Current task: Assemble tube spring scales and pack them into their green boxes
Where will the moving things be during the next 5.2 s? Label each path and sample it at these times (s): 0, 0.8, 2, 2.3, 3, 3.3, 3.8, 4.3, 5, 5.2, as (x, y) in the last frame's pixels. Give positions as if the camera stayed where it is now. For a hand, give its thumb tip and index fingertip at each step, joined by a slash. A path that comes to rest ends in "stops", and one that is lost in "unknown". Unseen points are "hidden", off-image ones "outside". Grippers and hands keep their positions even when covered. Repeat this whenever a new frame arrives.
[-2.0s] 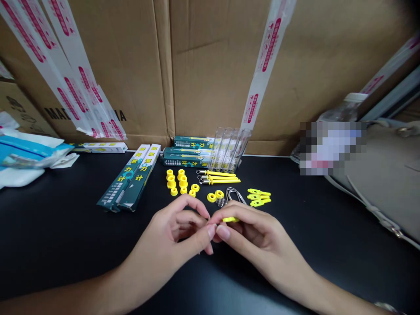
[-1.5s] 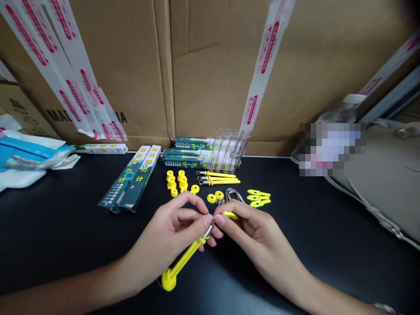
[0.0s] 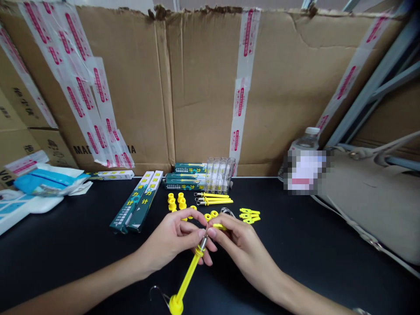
yellow rod with spring and hook: (189, 274) (190, 241) (185, 239) (185, 239) (150, 291) (149, 291) (149, 291) (149, 292) (168, 276) (167, 277)
flat yellow slotted tab: (219, 227) (213, 221) (211, 230) (211, 236) (209, 234) (209, 228) (209, 232) stops
left hand: (214, 230)/(207, 229) (198, 235)/(188, 227) (193, 232)/(184, 227) (194, 232)/(185, 227) (198, 235)/(183, 225) (199, 237)/(185, 224) (199, 236)/(184, 226) (200, 237)/(185, 228) (201, 238)/(192, 225) (200, 235)/(193, 228)
right hand: (209, 226)/(209, 244) (219, 233)/(204, 213) (213, 237)/(206, 232) (212, 240)/(204, 236) (211, 238)/(202, 237) (211, 233)/(204, 233) (211, 235)/(204, 236) (211, 236)/(203, 238) (216, 236)/(204, 237) (214, 233)/(205, 240)

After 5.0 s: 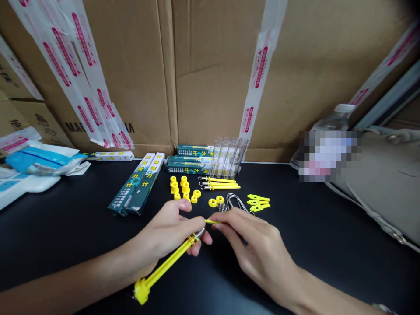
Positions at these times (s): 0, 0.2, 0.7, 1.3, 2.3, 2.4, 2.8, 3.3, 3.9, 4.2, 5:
yellow rod with spring and hook: (169, 262) (168, 264) (167, 265) (165, 264) (171, 258) (173, 255) (179, 254) (179, 236) (187, 222) (193, 222) (209, 221)
flat yellow slotted tab: (214, 222) (215, 223) (216, 225) (216, 229) (216, 219) (217, 215) (226, 221) (229, 215) (230, 213) (228, 216) (230, 218)
left hand: (206, 224)/(196, 211) (205, 222)/(196, 214) (204, 224)/(196, 212) (206, 225)/(194, 217) (201, 217)/(196, 218) (202, 215)/(196, 219) (208, 213)/(202, 216) (213, 212)/(217, 227) (211, 214)/(208, 238) (206, 219)/(208, 247) (206, 219)/(208, 241)
right hand: (223, 224)/(209, 224) (221, 221)/(210, 227) (219, 223)/(211, 233) (222, 231)/(211, 236) (219, 223)/(214, 226) (220, 216)/(214, 218) (208, 221)/(205, 226) (211, 212)/(214, 230) (215, 211)/(215, 228) (215, 217)/(216, 239) (214, 219)/(211, 228)

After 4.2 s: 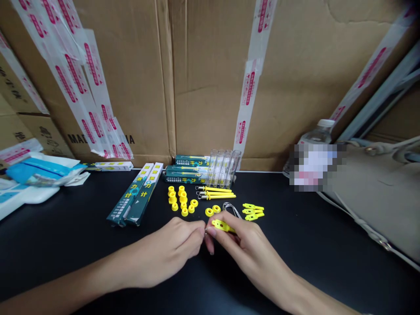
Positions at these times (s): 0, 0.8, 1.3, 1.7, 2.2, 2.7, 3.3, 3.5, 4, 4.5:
yellow rod with spring and hook: (190, 232) (205, 230) (206, 233) (206, 238) (207, 233) (189, 284) (176, 258) (173, 260) (171, 261) (171, 265)
flat yellow slotted tab: (223, 226) (225, 228) (224, 227) (223, 228) (222, 224) (220, 226) (209, 223) (206, 223) (204, 225) (204, 227)
left hand: (203, 229)/(205, 257) (203, 228)/(204, 250) (203, 234)/(206, 254) (200, 245)/(206, 261) (205, 232)/(206, 253) (215, 240)/(218, 260) (194, 227)/(199, 238) (192, 228)/(191, 241) (190, 232)/(187, 241) (191, 237)/(188, 242)
right hand: (210, 226)/(212, 248) (210, 229)/(207, 238) (212, 227)/(214, 246) (212, 228)/(213, 249) (213, 227)/(210, 242) (213, 227)/(211, 240) (211, 227)/(201, 207) (209, 228)/(200, 221) (208, 231)/(198, 228) (206, 233)/(198, 232)

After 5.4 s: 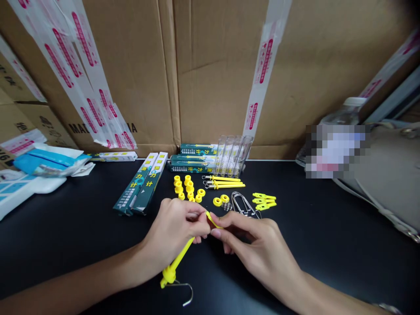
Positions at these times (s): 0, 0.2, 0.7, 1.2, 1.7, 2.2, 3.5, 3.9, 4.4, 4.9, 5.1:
yellow rod with spring and hook: (182, 254) (181, 255) (171, 269) (170, 270) (184, 255) (186, 257) (187, 256) (188, 257) (188, 255) (189, 254) (182, 250)
flat yellow slotted tab: (212, 220) (212, 219) (211, 220) (212, 220) (211, 217) (213, 224) (211, 222) (211, 222) (211, 225) (221, 222) (215, 221)
left hand: (201, 225)/(208, 233) (200, 223)/(204, 233) (199, 227)/(199, 237) (201, 230)/(202, 239) (205, 225)/(208, 236) (204, 230)/(210, 240) (202, 231)/(205, 243) (202, 230)/(205, 242) (202, 229)/(206, 243) (218, 234)/(214, 233) (216, 228)/(218, 224)
right hand: (213, 230)/(212, 239) (215, 227)/(219, 243) (210, 225)/(213, 233) (213, 228)/(214, 240) (229, 232)/(211, 233) (220, 228)/(222, 240) (227, 229)/(218, 241) (225, 232)/(217, 245) (224, 230)/(215, 243) (215, 224)/(211, 224) (214, 222)/(212, 221)

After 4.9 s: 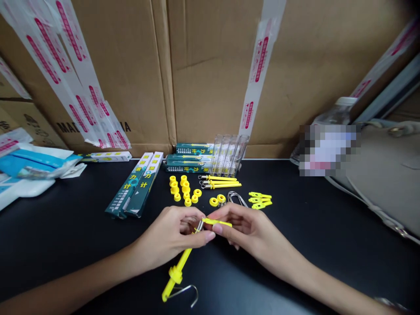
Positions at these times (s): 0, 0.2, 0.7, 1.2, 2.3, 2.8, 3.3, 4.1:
yellow rod with spring and hook: (184, 257) (178, 254) (198, 228) (187, 258) (181, 249) (199, 236) (214, 223) (207, 200)
flat yellow slotted tab: (217, 223) (212, 223) (217, 227) (224, 223) (220, 212) (233, 196) (242, 185) (246, 181)
left hand: (214, 236)/(210, 235) (213, 229)/(214, 225) (210, 230)/(212, 219) (210, 223)/(211, 239) (214, 228)/(210, 223) (187, 196)/(186, 213) (218, 267)/(213, 217) (183, 215)/(198, 198)
right hand: (211, 225)/(207, 226) (210, 224)/(208, 222) (212, 228)/(211, 240) (217, 223)/(219, 235) (220, 214)/(219, 215) (233, 195)/(231, 197) (244, 183)/(242, 181) (248, 179)/(243, 174)

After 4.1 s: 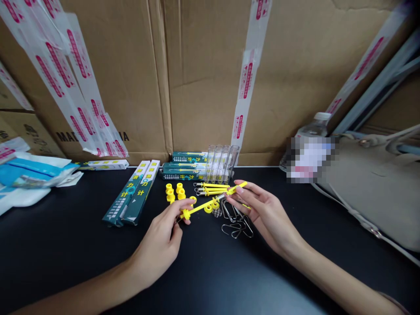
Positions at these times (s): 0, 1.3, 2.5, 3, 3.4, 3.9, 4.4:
yellow rod with spring and hook: (201, 207) (161, 242) (160, 244) (159, 243) (159, 244) (160, 245) (161, 248)
flat yellow slotted tab: (237, 188) (195, 215) (206, 227) (203, 220) (204, 223) (204, 228) (201, 233)
left hand: (179, 222)/(194, 205) (196, 224)/(196, 217) (199, 233)/(203, 233) (195, 227)/(200, 228) (196, 227)/(202, 229) (198, 234)/(201, 230) (200, 241)/(192, 229)
right hand: (238, 186)/(235, 182) (219, 212)/(219, 204) (212, 219)/(209, 217) (213, 218)/(211, 216) (215, 215)/(212, 214) (208, 230)/(202, 227) (202, 239)/(200, 237)

